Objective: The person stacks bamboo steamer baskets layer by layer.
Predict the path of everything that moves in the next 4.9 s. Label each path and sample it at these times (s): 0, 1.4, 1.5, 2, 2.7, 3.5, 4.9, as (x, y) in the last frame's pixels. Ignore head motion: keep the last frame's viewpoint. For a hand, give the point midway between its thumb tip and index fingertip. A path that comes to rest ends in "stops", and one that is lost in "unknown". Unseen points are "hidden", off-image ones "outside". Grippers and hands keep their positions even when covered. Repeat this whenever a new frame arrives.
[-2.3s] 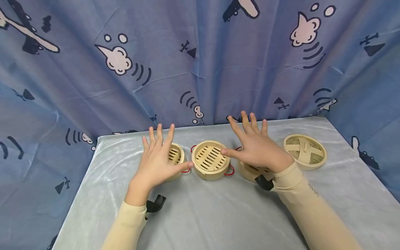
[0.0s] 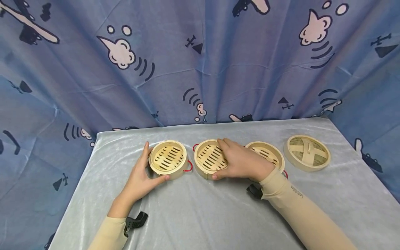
bamboo steamer basket with red handles: (211, 159) (202, 149) (198, 148) (187, 149) (176, 150) (168, 151) (165, 152)
right hand: (221, 157) (212, 147) (208, 146) (196, 146) (185, 147) (178, 148) (175, 148)

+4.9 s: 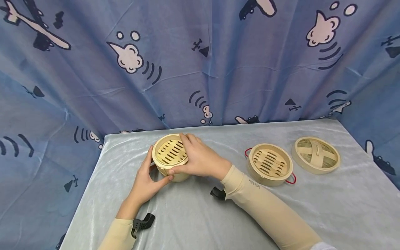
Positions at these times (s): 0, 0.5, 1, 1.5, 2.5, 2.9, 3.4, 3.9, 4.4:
right hand: (182, 151) (187, 144) (197, 139) (214, 142) (251, 148) (262, 152) (272, 157) (276, 158) (276, 158)

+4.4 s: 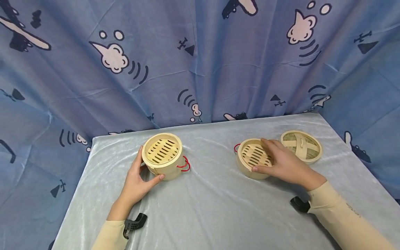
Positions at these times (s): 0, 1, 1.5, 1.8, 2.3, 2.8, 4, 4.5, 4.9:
bamboo steamer basket with red handles: (256, 158) (245, 155) (234, 151) (227, 150) (216, 149) (205, 147) (180, 144) (173, 143) (167, 143)
right hand: (263, 153) (256, 147) (243, 145) (235, 144) (225, 142) (214, 140) (187, 138) (181, 137) (175, 136)

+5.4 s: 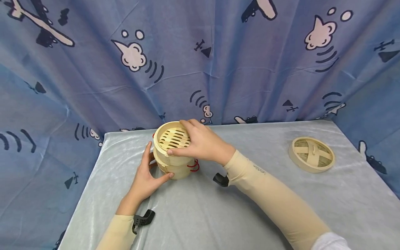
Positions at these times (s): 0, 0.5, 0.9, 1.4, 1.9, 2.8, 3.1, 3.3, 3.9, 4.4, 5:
right hand: (182, 135) (177, 136) (177, 136) (178, 136) (192, 127) (233, 135) (244, 136) (252, 137) (274, 141) (292, 143) (311, 149)

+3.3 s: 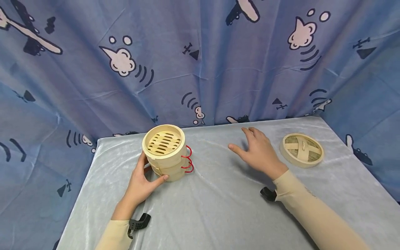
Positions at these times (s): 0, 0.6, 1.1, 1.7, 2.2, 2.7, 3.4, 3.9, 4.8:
woven bamboo steamer lid: (302, 150) (302, 150) (302, 150) (302, 149) (302, 150) (301, 150) (295, 148) (281, 146) (264, 141)
right hand: (243, 136) (264, 139) (282, 140) (300, 145) (300, 148) (300, 148) (294, 146) (281, 145) (265, 141)

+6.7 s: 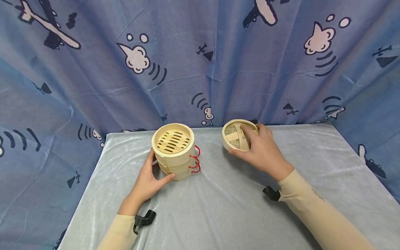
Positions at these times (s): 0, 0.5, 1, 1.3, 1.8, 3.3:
woven bamboo steamer lid: (241, 136) (228, 132) (218, 126) (213, 125) (201, 130) (172, 133)
right hand: (242, 139) (230, 136) (221, 130) (215, 129) (203, 133) (175, 137)

